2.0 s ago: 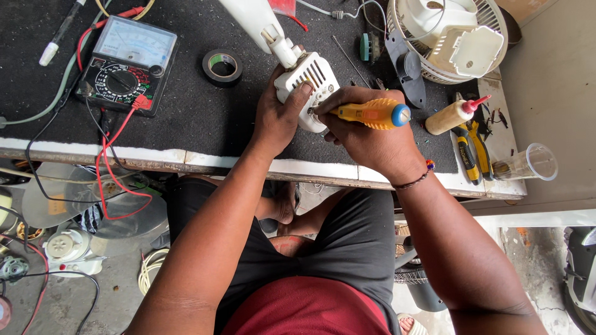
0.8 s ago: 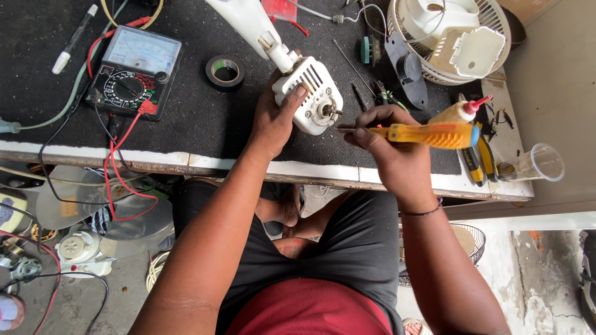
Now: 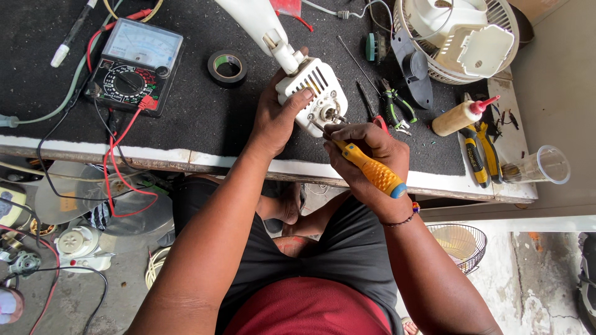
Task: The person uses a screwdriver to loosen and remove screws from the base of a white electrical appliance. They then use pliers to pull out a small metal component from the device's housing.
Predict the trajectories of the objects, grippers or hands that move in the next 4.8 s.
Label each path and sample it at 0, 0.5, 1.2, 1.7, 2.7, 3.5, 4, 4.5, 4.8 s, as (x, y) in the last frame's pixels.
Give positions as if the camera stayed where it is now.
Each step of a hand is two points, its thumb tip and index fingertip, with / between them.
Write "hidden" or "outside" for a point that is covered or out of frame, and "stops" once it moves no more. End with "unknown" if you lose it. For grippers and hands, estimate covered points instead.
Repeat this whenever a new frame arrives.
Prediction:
left hand: (310, 92)/(304, 54) (310, 92)/(304, 54) (317, 99)/(304, 54) (334, 131)/(309, 66) (335, 124)/(311, 58) (337, 129)/(310, 63) (337, 131)/(313, 65) stops
right hand: (325, 147)/(336, 138) (327, 148)/(329, 133) (349, 142)/(356, 121) (378, 145)/(377, 134) (382, 163)/(355, 135) (375, 143)/(370, 130) (383, 155)/(363, 137) (369, 161)/(363, 140) (371, 161)/(361, 137)

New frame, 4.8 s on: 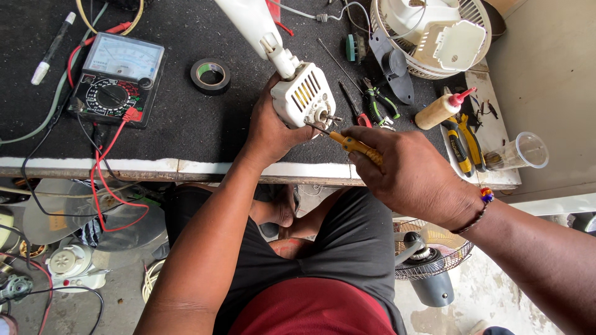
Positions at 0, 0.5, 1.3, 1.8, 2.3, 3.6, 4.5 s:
right hand: (354, 158)/(343, 135) (361, 160)/(340, 134) (364, 160)/(353, 140) (360, 145)/(346, 144) (356, 156)/(345, 137) (359, 148)/(341, 133) (350, 150)/(340, 128)

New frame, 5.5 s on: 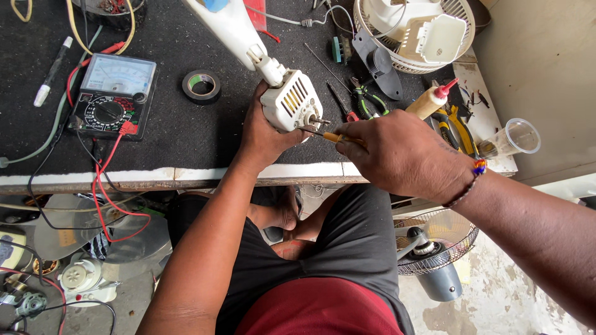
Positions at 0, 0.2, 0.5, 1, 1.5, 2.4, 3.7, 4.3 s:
right hand: (341, 146)/(347, 145) (335, 139)/(356, 148) (337, 142)/(354, 146) (339, 134)/(324, 125) (345, 149)/(336, 133) (339, 144)/(315, 133) (335, 138)/(339, 139) (326, 149)/(321, 140)

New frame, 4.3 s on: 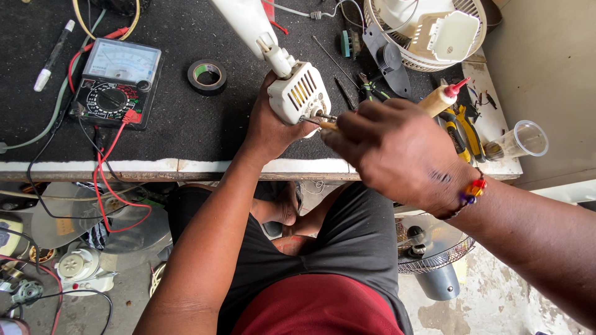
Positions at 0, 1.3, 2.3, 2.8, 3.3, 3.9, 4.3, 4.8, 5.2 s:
right hand: (337, 144)/(332, 135) (345, 130)/(337, 117) (362, 142)/(352, 117) (350, 134)/(358, 135) (369, 138)/(356, 118) (343, 126)/(330, 120) (335, 135)/(340, 110) (352, 126)/(333, 122) (347, 119)/(369, 122)

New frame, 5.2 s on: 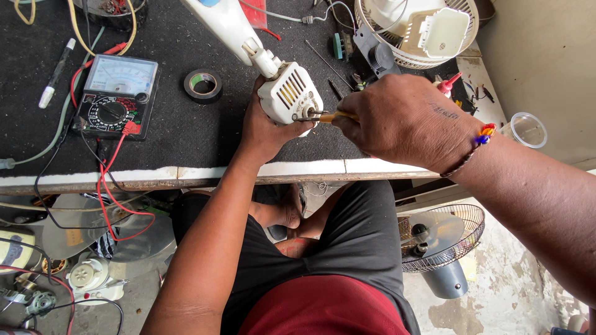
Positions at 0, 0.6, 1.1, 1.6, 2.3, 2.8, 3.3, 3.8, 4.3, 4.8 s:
right hand: (339, 121)/(360, 123) (342, 120)/(356, 123) (336, 130)/(348, 124) (332, 148)/(328, 106) (348, 139)/(326, 126) (338, 121)/(327, 118) (332, 124)/(316, 118) (333, 126)/(330, 122) (338, 126)/(345, 119) (348, 118)/(325, 102)

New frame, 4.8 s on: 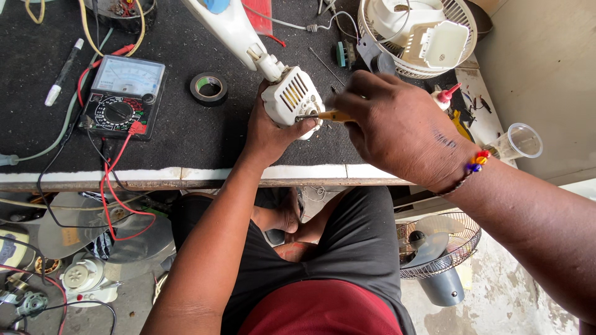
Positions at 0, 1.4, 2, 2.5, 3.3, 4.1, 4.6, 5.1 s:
right hand: (352, 122)/(331, 106) (345, 131)/(352, 123) (347, 131)/(342, 117) (351, 148)/(347, 124) (345, 132)/(346, 119) (365, 128)/(350, 111) (356, 137)/(354, 114) (352, 130)/(332, 118)

